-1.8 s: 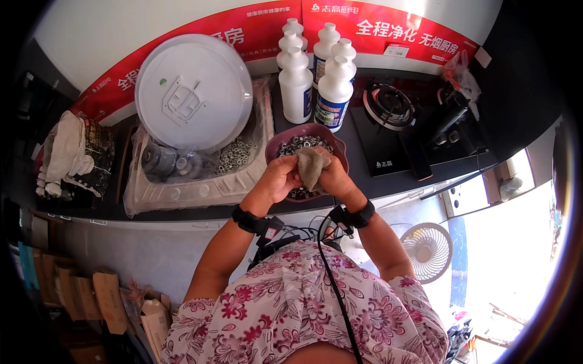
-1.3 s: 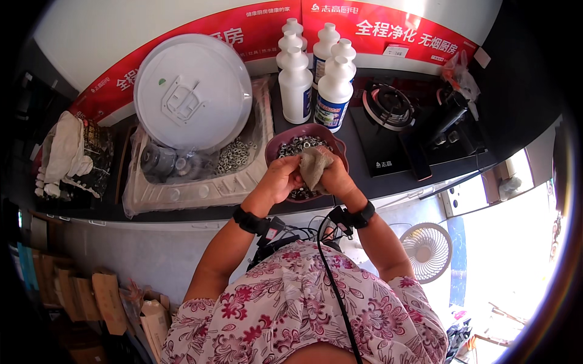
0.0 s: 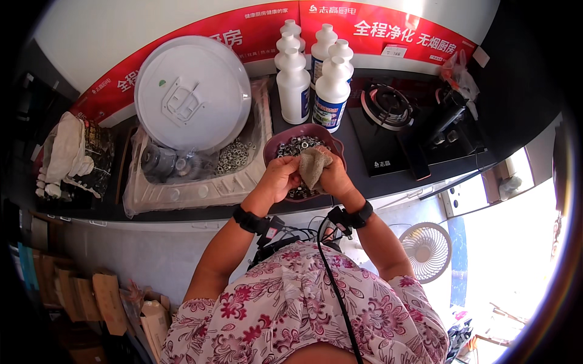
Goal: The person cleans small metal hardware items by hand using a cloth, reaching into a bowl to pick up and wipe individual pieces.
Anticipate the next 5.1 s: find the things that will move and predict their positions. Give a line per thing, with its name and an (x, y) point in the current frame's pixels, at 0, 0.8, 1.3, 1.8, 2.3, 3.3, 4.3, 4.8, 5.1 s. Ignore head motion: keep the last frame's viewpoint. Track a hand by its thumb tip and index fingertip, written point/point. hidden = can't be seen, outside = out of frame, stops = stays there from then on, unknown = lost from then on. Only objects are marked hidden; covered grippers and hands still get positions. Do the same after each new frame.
beige cloth: (312, 166) (310, 168) (309, 167) (314, 165) (315, 165) (314, 165) (322, 156) (327, 155) (326, 155)
small silver metal nuts: hidden hidden hidden hidden hidden hidden (298, 161) (238, 150) hidden
left hand: (299, 156)/(302, 164) (296, 158)/(304, 162) (295, 156)/(304, 161) (297, 156)/(303, 164) (299, 155)/(302, 165) (298, 159)/(304, 167) (290, 153)/(297, 154) (238, 139)/(240, 138) (272, 146)/(273, 146)
right hand: (312, 163)/(306, 153) (309, 168)/(305, 156) (304, 171)/(303, 156) (309, 165)/(308, 153) (309, 165)/(308, 153) (310, 166)/(304, 154) (317, 155)/(315, 147) (322, 151)/(318, 145) (322, 152)/(317, 147)

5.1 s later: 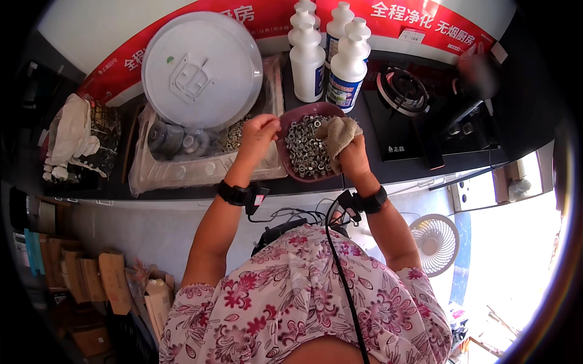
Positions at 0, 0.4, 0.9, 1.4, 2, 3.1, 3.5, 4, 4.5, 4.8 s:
beige cloth: (339, 136) (338, 136) (339, 135) (338, 136) (330, 137) (324, 143) stops
left hand: (283, 124)/(284, 124) (300, 153)/(301, 151) (301, 150)/(303, 148) (309, 147)/(306, 144) (309, 133)/(313, 133) (310, 138)/(317, 140) stops
right hand: (335, 132)/(330, 127) (334, 135)/(330, 125) (335, 134)/(330, 126) (334, 133)/(330, 125) (326, 140)/(322, 129) (319, 146)/(317, 132) stops

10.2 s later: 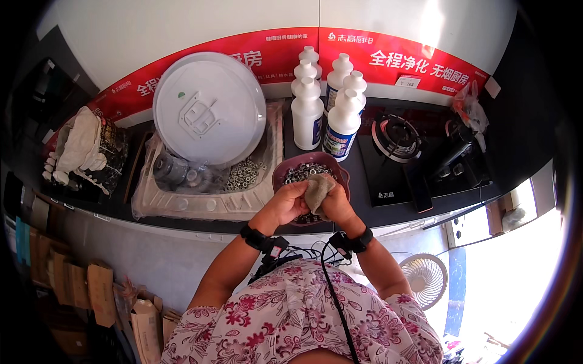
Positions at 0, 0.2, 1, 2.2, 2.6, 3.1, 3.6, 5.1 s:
beige cloth: (318, 190) (320, 190) (320, 188) (319, 189) (330, 184) stops
small silver metal nuts: hidden hidden hidden hidden (309, 183) (248, 165) hidden hidden
left hand: (303, 182)/(315, 184) (306, 180)/(314, 185) (303, 184)/(312, 186) (307, 183)/(312, 188) (303, 179)/(306, 181) (242, 163)/(247, 167) (242, 168)/(245, 168) (307, 185)/(312, 180)
right hand: (312, 192)/(312, 181) (313, 192)/(313, 181) (316, 189)/(314, 180) (315, 191)/(314, 180) (324, 183)/(320, 175) (328, 176)/(322, 174) (326, 179)/(321, 174) (325, 183)/(319, 176)

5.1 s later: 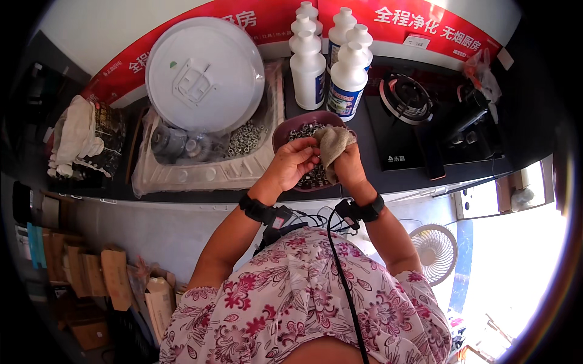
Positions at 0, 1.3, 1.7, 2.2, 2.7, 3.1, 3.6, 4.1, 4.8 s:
beige cloth: (332, 146) (320, 154) (324, 154) (321, 154) (320, 154) (323, 154) (321, 154) (327, 150) (327, 152)
right hand: (329, 145)/(322, 138) (316, 157)/(315, 143) (318, 154)/(321, 143) (319, 153)/(316, 141) stops

